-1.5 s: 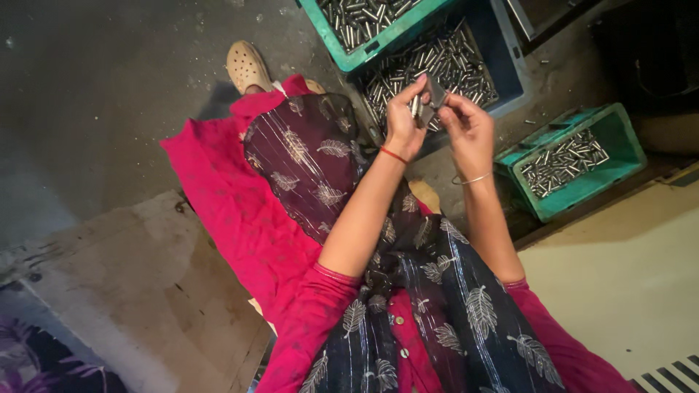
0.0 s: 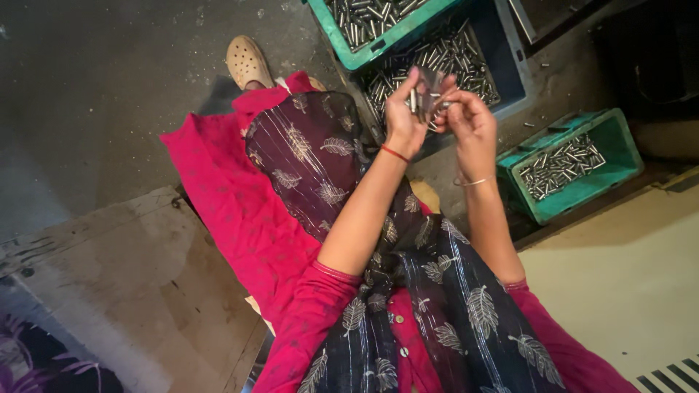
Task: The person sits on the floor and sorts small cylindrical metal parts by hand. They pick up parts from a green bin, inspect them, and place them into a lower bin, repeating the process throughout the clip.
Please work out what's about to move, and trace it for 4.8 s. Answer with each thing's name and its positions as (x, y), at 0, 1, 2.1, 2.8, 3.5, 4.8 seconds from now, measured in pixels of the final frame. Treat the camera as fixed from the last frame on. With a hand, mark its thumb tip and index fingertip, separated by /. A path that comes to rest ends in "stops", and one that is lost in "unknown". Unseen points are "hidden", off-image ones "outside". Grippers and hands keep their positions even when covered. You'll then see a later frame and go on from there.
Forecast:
left hand: (412, 71)/(435, 79) (425, 71)/(446, 81) (415, 70)/(439, 71) (416, 65)/(439, 68) (412, 69)/(434, 75) (425, 69)/(453, 83)
right hand: (447, 102)/(447, 97) (444, 108)/(449, 98) (452, 110)/(451, 92) (452, 107)/(456, 96) (454, 105)/(461, 96) (439, 109)/(441, 94)

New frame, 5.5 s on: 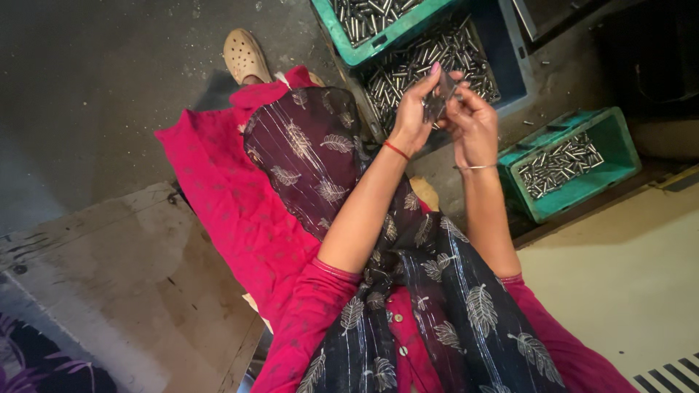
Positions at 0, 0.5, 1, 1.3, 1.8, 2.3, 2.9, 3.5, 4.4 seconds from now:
flat slotted metal gauge: (441, 93) (442, 84) (446, 90) (451, 92) (452, 79) (451, 87) (448, 88) (451, 91) (444, 84)
left hand: (432, 64)/(458, 75) (428, 65)/(455, 75) (432, 66)/(444, 79) (438, 69)/(456, 78) (427, 70)/(450, 75) (433, 65)/(459, 74) (436, 66)/(456, 76) (445, 69)/(457, 78) (430, 68)/(448, 69)
right hand: (451, 102)/(450, 91) (431, 111)/(452, 90) (461, 97)/(462, 86) (458, 96)/(457, 86) (436, 110)/(452, 95) (430, 118)/(442, 96) (472, 94)/(466, 84) (458, 100)/(458, 88) (471, 101)/(470, 90)

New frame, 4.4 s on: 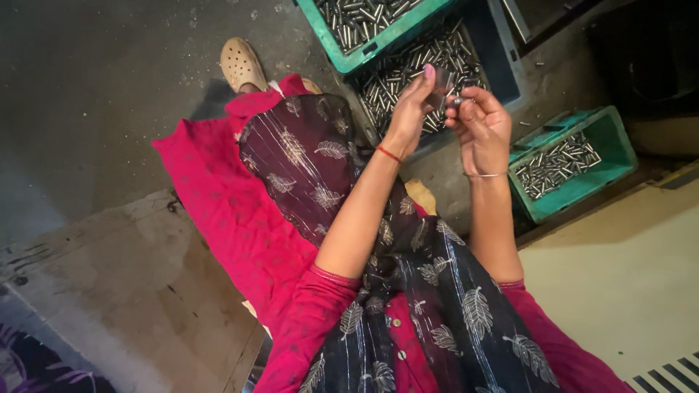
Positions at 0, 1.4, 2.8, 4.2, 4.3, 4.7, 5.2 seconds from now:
flat slotted metal gauge: (439, 87) (448, 136) (465, 175) (409, 65) (405, 65) (391, 65) (394, 64)
large handful of metal pins: hidden hidden (397, 48) outside outside outside outside
left hand: (425, 72)/(443, 73) (429, 123)/(438, 130) (443, 170)/(440, 168) (407, 54)/(425, 49) (416, 42)/(432, 37) (394, 44)/(414, 42) (383, 39)/(408, 38)
right hand: (466, 103)/(465, 92) (421, 16)/outside (403, 91)/(370, 77) outside outside outside outside

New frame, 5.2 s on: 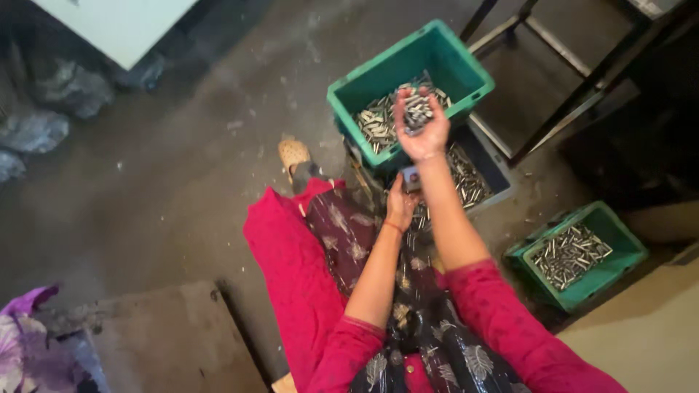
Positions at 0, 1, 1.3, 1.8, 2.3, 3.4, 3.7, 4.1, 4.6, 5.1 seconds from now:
flat slotted metal gauge: (411, 178) (462, 179) (457, 182) (449, 199) (458, 206) (444, 202) (449, 202) (454, 205) (444, 199) (438, 199)
large handful of metal pins: (416, 111) (442, 209) (444, 209) (436, 218) (440, 218) (431, 214) (434, 215) (437, 217) (430, 214) (427, 212)
cylindrical metal pin: hidden hidden hidden (497, 175) (468, 208) hidden hidden hidden hidden hidden
left hand: (400, 160)/(420, 160) (434, 173)/(460, 173) (438, 181)/(452, 174) (430, 184)/(447, 194) (437, 190)/(451, 204) (430, 186)/(442, 198) (435, 186)/(445, 199) (440, 190)/(449, 205) (428, 183)/(438, 196) (426, 184)/(436, 195)
right hand: (431, 85)/(424, 79) (433, 200)/(426, 198) (440, 197)/(441, 188) (481, 176)/(485, 168) (474, 213)/(475, 205) (457, 210)/(464, 196) (464, 205)/(463, 197) (461, 213)/(463, 205) (451, 215)/(456, 193) (468, 198)/(465, 191)

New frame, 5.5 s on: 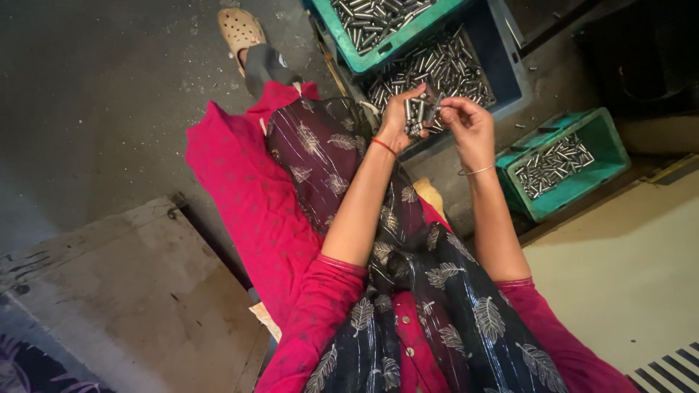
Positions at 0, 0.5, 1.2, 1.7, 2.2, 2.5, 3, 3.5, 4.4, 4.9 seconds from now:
flat slotted metal gauge: (433, 102) (425, 92) (420, 98) (430, 100) (416, 90) (413, 99) (431, 101) (428, 98) (426, 105) (426, 115)
large handful of metal pins: (415, 116) (410, 111) (408, 113) (412, 115) (405, 113) (404, 113) (413, 114) (412, 116) (408, 121) (408, 131)
cylindrical metal pin: hidden hidden (458, 102) (438, 105) hidden hidden hidden hidden hidden hidden
cylindrical metal pin: hidden hidden hidden hidden hidden (426, 117) (442, 105) hidden hidden hidden
left hand: (422, 81)/(429, 97) (411, 74)/(419, 88) (409, 78)/(417, 89) (415, 83)/(421, 95) (403, 76)/(412, 86) (404, 78)/(413, 87) (419, 82)/(425, 96) (416, 84)/(423, 93) (413, 88)/(421, 101) (410, 99)/(417, 113)
right hand: (442, 109)/(441, 103) (437, 121)/(445, 102) (460, 103)/(460, 89) (440, 103)/(438, 96) (432, 124)/(440, 108) (424, 119)/(430, 106) (438, 109)/(439, 98) (425, 123)/(438, 98) (442, 109)/(435, 104) (433, 118)/(428, 115)

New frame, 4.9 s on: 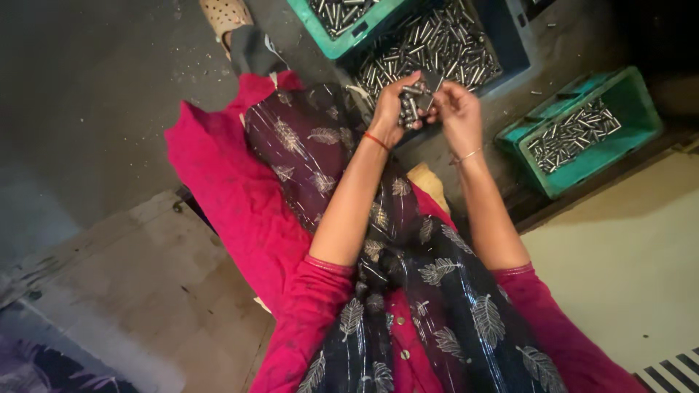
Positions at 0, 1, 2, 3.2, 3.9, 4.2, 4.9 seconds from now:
flat slotted metal gauge: (430, 87) (420, 95) (426, 91) (425, 84) (412, 70) (408, 74) (422, 72)
large handful of metal pins: (411, 107) (403, 116) (411, 109) (407, 104) (405, 94) (401, 92) (411, 92)
cylindrical metal pin: hidden hidden hidden (415, 120) (414, 105) (420, 98) (443, 75)
left hand: (412, 72)/(420, 86) (404, 79)/(411, 96) (412, 73)/(418, 91) (401, 69)/(411, 82) (396, 59)/(404, 72) (395, 56)/(404, 67) (411, 57)/(418, 75)
right hand: (437, 91)/(431, 88) (435, 108)/(434, 99) (437, 101)/(441, 92) (439, 92)/(443, 79) (433, 102)/(441, 86) (428, 95)/(433, 87) (453, 75)/(451, 65)

